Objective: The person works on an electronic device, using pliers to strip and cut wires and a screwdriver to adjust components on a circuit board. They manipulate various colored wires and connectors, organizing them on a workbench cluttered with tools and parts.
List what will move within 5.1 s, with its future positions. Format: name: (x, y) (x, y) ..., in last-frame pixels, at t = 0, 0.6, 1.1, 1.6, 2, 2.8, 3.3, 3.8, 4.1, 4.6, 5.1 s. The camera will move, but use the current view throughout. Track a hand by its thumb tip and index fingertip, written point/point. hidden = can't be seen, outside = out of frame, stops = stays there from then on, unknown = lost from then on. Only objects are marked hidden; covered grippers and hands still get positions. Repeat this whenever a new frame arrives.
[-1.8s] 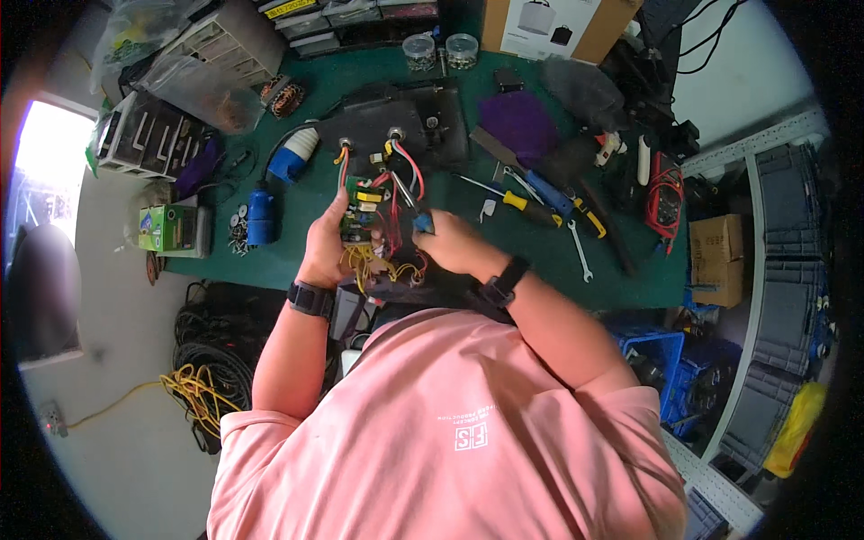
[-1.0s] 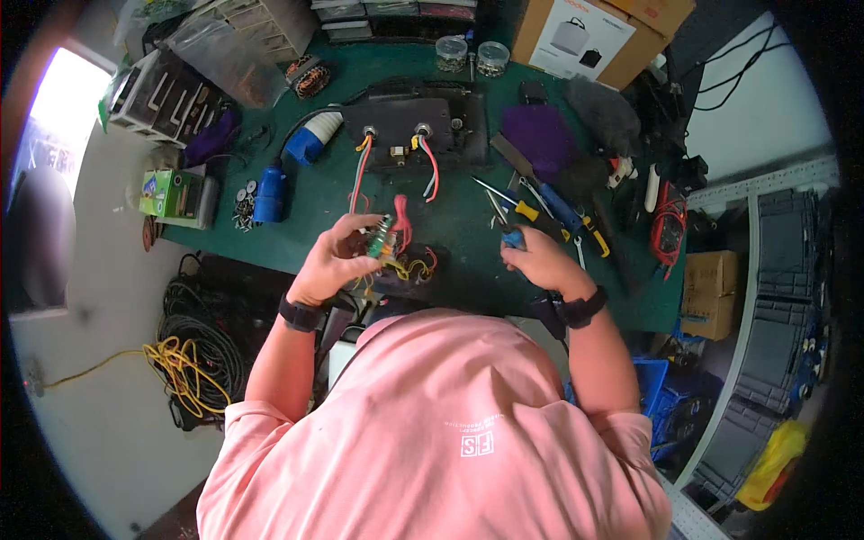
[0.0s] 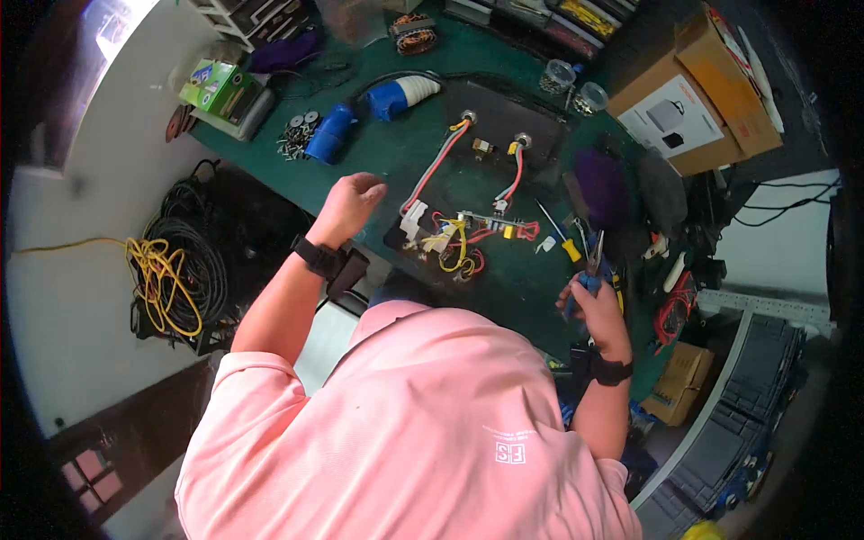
blue-handled long-nose pliers: (589, 278) (588, 286) (572, 301) (589, 314) (593, 337) (504, 307) (502, 305) (495, 304) (499, 286) (501, 281) (503, 273)
green circuit board with wires: (491, 224) (491, 224) (549, 201) (546, 206) (540, 192) (553, 196) stops
white circuit breaker block: (421, 227) (437, 233) (505, 251) (509, 258) (507, 256) (526, 251) (534, 256) stops
black panel with cable glands and wires: (498, 119) (498, 119) (498, 119) (497, 133) (499, 140) (513, 144) stops
left hand: (385, 189)/(385, 190) (417, 210)/(417, 216) (474, 231)/(472, 235) (470, 249)/(486, 226) (465, 238)/(475, 224) (500, 239)/(496, 228) (510, 240)/(501, 229) (507, 240)/(498, 227) (505, 240)/(498, 228) (497, 245)/(496, 238) (492, 245)/(490, 239)
right hand: (573, 282)/(570, 284) (570, 293)/(567, 294) (556, 308)/(554, 308) (574, 322)/(570, 311) (580, 346)/(576, 329) (472, 329)/(482, 312) (472, 333)/(482, 311) (468, 329)/(472, 321) (468, 306)/(473, 291) (473, 293)/(476, 289) (473, 284)/(477, 280)

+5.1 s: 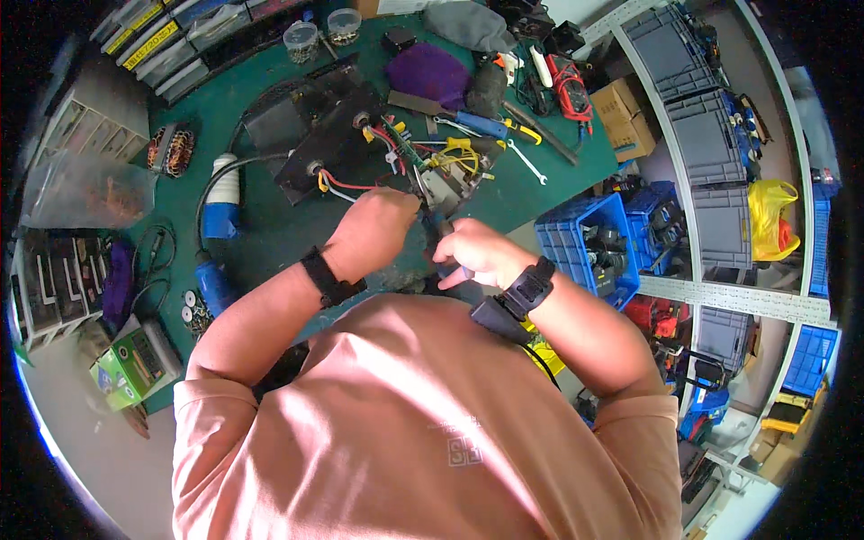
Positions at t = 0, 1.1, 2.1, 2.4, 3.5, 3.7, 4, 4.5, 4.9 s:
blue-handled long-nose pliers: (437, 223) (442, 223) (449, 226) (452, 217) (452, 210) (457, 204) (459, 190) (452, 192) (448, 200)
white circuit breaker block: (444, 186) (444, 186) (455, 186) (464, 162) (475, 161) (477, 164) (477, 158) (460, 170) (460, 170)
left hand: (409, 218)/(402, 216) (400, 205)/(396, 188) (406, 179)/(399, 176) (415, 162)/(406, 162) (427, 143)/(409, 153) (433, 157)/(411, 163) (436, 183)/(425, 181) (426, 193)/(415, 190) (415, 191)/(404, 191)
right hand: (431, 257)/(428, 248) (429, 243)/(441, 254) (455, 264)/(436, 245) (448, 252)/(445, 246) (438, 244)/(437, 239) (437, 229)/(427, 224) (438, 217)/(426, 210) (436, 224)/(428, 220) (432, 229)/(424, 223)

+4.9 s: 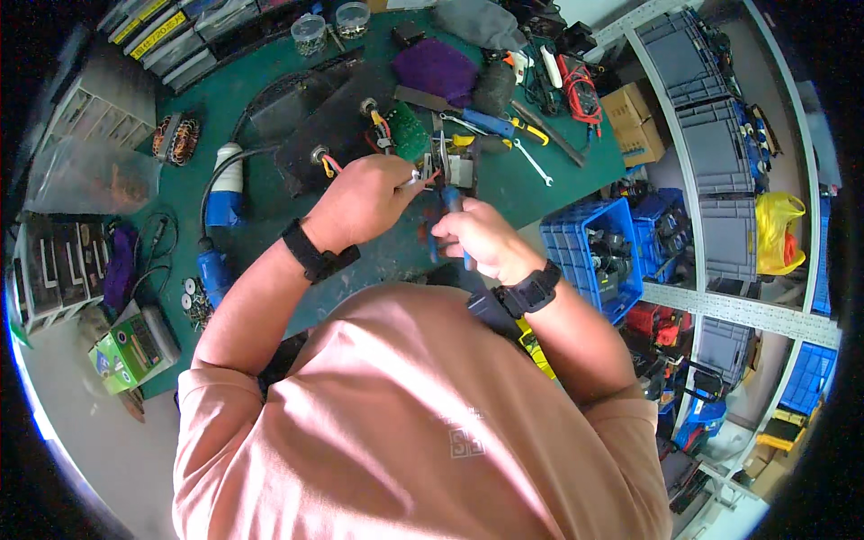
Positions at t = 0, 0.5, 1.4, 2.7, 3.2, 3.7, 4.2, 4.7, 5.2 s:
blue-handled long-nose pliers: (450, 197) (446, 197) (501, 150) (511, 170) (550, 177) (376, 236) (392, 229) stops
green circuit board with wires: (406, 131) (406, 131) (406, 131) (392, 157) (415, 157) (415, 157) (415, 157) (415, 157) hidden
white circuit breaker block: (456, 170) (456, 170) (456, 170) (487, 199) (491, 174) (491, 174) (491, 174) (491, 174) hidden
black panel with cable glands and wires: (336, 127) (336, 127) (336, 127) (329, 123) (327, 126) (334, 127) (330, 130) (334, 131) (321, 177)
left hand: (415, 187)/(405, 187) (409, 178)/(398, 183) (379, 218)/(386, 172) (297, 162)/(280, 181) (271, 156)/(276, 174) (265, 166)/(284, 176) (261, 181)/(271, 185) (297, 164)/(292, 166) (269, 173)/(272, 170)
right hand: (432, 226)/(425, 220) (417, 214)/(427, 223) (464, 175)/(492, 169) (502, 193)/(503, 192) (545, 198)/(544, 182) (406, 239)/(398, 227) (410, 164)/(411, 160) (354, 82)/(365, 77) (358, 169)/(357, 157)

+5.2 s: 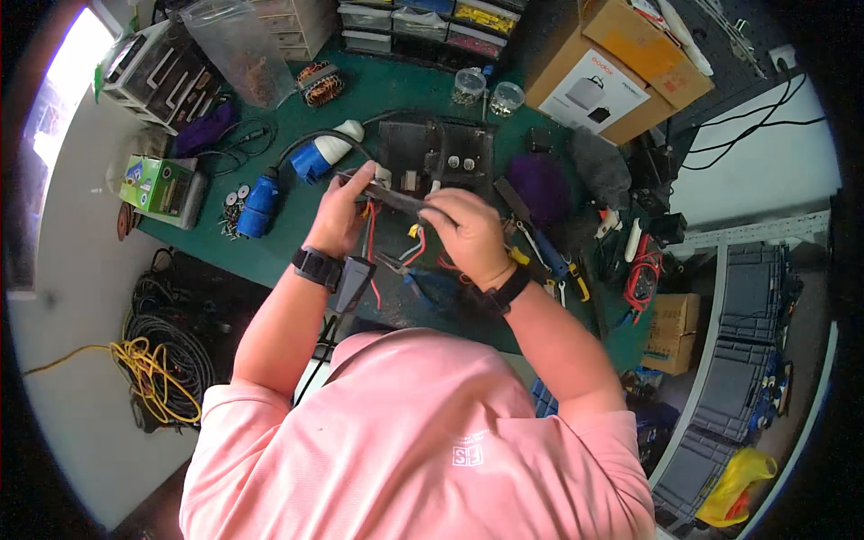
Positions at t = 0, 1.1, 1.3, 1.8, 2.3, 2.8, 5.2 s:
black panel with cable glands and wires: (396, 198) (391, 250) (387, 241) (392, 237) (393, 249) (398, 259) (414, 193)
blue industrial socket with cable: (259, 205) (256, 217) (255, 217) (252, 223) stops
blue and white industrial plug with cable: (325, 151) (325, 150) (333, 143) (331, 145) (324, 147) (328, 140) (343, 141)
left hand: (365, 166)/(368, 166) (343, 233)/(360, 241) (381, 257)/(378, 249) (363, 240)/(391, 257) (388, 263)/(393, 278) (388, 263)/(380, 208) (436, 224)/(378, 165)
right hand: (426, 214)/(432, 205) (419, 143)/(408, 170) (429, 135)/(418, 159) (433, 132)/(422, 155) (418, 138)/(409, 163) (411, 129)/(402, 160) (435, 199)/(423, 188)

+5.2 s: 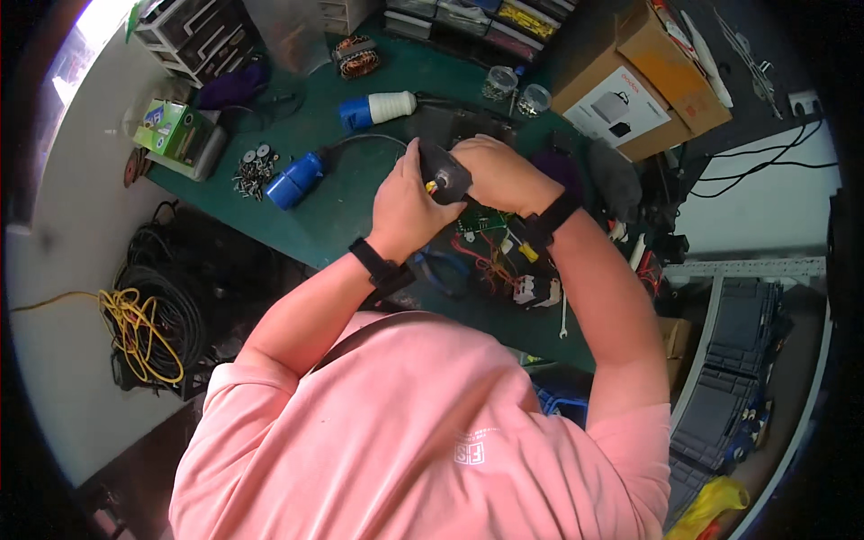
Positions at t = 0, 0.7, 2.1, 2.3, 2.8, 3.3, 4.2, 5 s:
black panel with cable glands and wires: (443, 171) (441, 171) (441, 178) (438, 181) (423, 202) (433, 191) (433, 186) (427, 196)
left hand: (459, 206)/(410, 140) (440, 218)/(418, 130) (423, 198)/(417, 189) (417, 201)/(407, 191) (389, 224)/(390, 211) (393, 217)/(400, 197) (416, 226)/(410, 219) (418, 226)/(405, 229)
right hand: (461, 181)/(450, 169) (434, 203)/(442, 181) (442, 197)/(446, 177) (442, 200)/(447, 183) (434, 211)/(440, 201) (444, 201)/(448, 184) (448, 197)/(449, 181) (440, 207)/(446, 195)

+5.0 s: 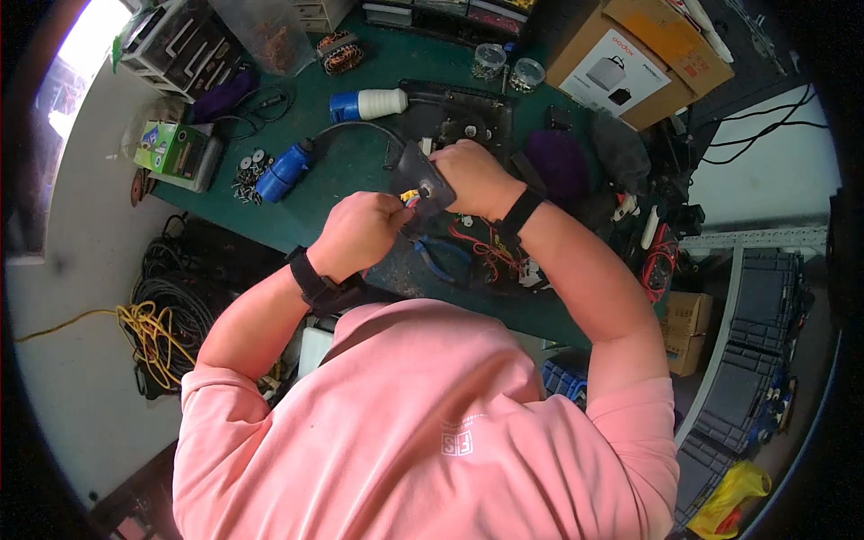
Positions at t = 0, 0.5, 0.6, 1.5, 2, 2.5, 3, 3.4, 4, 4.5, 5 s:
blue-handled long-nose pliers: (429, 248) (429, 248) (429, 248) (429, 248) (429, 248) (426, 248) (414, 237) (421, 244) (427, 250) stops
black panel with cable glands and wires: (423, 182) (427, 192) (428, 192) (415, 208) (436, 205) (450, 171) (457, 192) (460, 195) (470, 187) (477, 191) (474, 194)
left hand: (409, 214)/(397, 218) (411, 228)/(408, 218) (417, 224)/(411, 212) (361, 239)/(360, 232) (417, 223)/(410, 229) (416, 216)/(411, 219) (402, 175)/(392, 160) (420, 187)/(414, 175) (440, 187)/(435, 174) (446, 190)/(443, 174) (439, 187)/(430, 172)
right hand: (433, 192)/(438, 180) (451, 193)/(439, 175) (456, 194)/(442, 175) (553, 282)/(561, 271) (496, 307)/(499, 293) (426, 260)/(429, 256) (419, 233)/(414, 235) (423, 269)/(423, 270) (427, 223)/(448, 224) (453, 223)/(459, 221) (447, 217)/(456, 228)

